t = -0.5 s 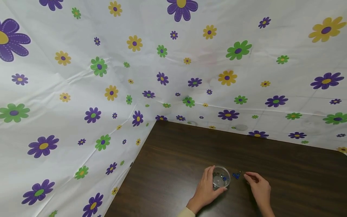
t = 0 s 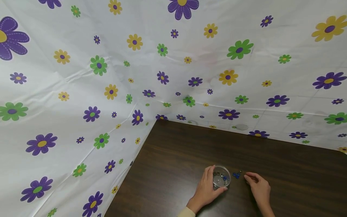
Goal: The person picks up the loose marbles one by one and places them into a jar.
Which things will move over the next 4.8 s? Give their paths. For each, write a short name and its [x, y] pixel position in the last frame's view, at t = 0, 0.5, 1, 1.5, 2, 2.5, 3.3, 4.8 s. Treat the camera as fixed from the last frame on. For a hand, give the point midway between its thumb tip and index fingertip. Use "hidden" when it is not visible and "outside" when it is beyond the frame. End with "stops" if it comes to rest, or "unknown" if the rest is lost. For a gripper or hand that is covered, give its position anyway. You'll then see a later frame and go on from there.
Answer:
dark green glass marble: [240, 172] [240, 172] [240, 172] [240, 170] [240, 170] [240, 169] [229, 167] [224, 171]
right hand: [250, 176] [249, 175] [248, 172] [246, 170] [244, 170] [245, 170] [233, 167] [227, 171]

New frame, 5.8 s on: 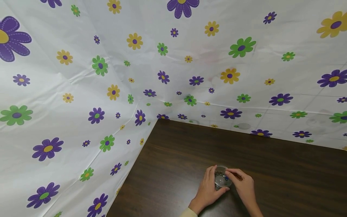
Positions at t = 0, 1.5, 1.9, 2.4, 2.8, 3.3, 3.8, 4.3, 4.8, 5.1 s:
right hand: [229, 172] [235, 170] [239, 171] [247, 174] [248, 176] [244, 177] stops

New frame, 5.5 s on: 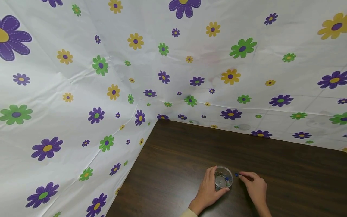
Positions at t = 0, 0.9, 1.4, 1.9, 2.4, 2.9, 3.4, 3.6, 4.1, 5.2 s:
blue glass marble: [239, 174] [228, 172] [222, 175] stops
right hand: [243, 176] [230, 172] [225, 176] [225, 177] [225, 177] [225, 177] [225, 177] [226, 177] [228, 177] [247, 172]

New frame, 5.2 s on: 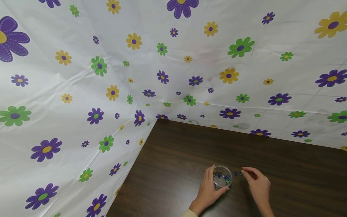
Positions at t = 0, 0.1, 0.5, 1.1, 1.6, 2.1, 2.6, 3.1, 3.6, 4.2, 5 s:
dark blue glass marble: [241, 174] [241, 174] [241, 174] [241, 173] [240, 172] [240, 170] [229, 170] [227, 172] [224, 174] stops
right hand: [246, 170] [247, 171] [248, 174] [245, 174] [244, 174] [244, 171] [233, 171] [230, 172] [228, 174] stops

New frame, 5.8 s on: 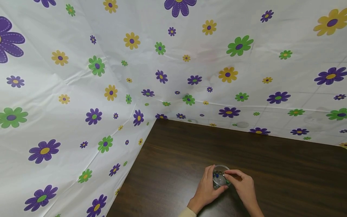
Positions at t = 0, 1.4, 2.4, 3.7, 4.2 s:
right hand: [228, 174] [240, 171] stops

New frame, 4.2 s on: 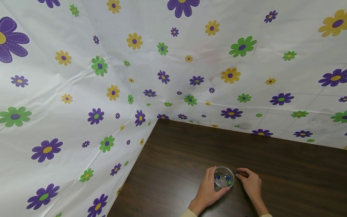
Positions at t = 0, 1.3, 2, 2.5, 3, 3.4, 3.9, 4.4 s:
blue glass marble: [237, 172] [238, 171] [239, 167] [233, 169] [227, 172] stops
right hand: [241, 174] [243, 173] [242, 168] [237, 170] [231, 173] stops

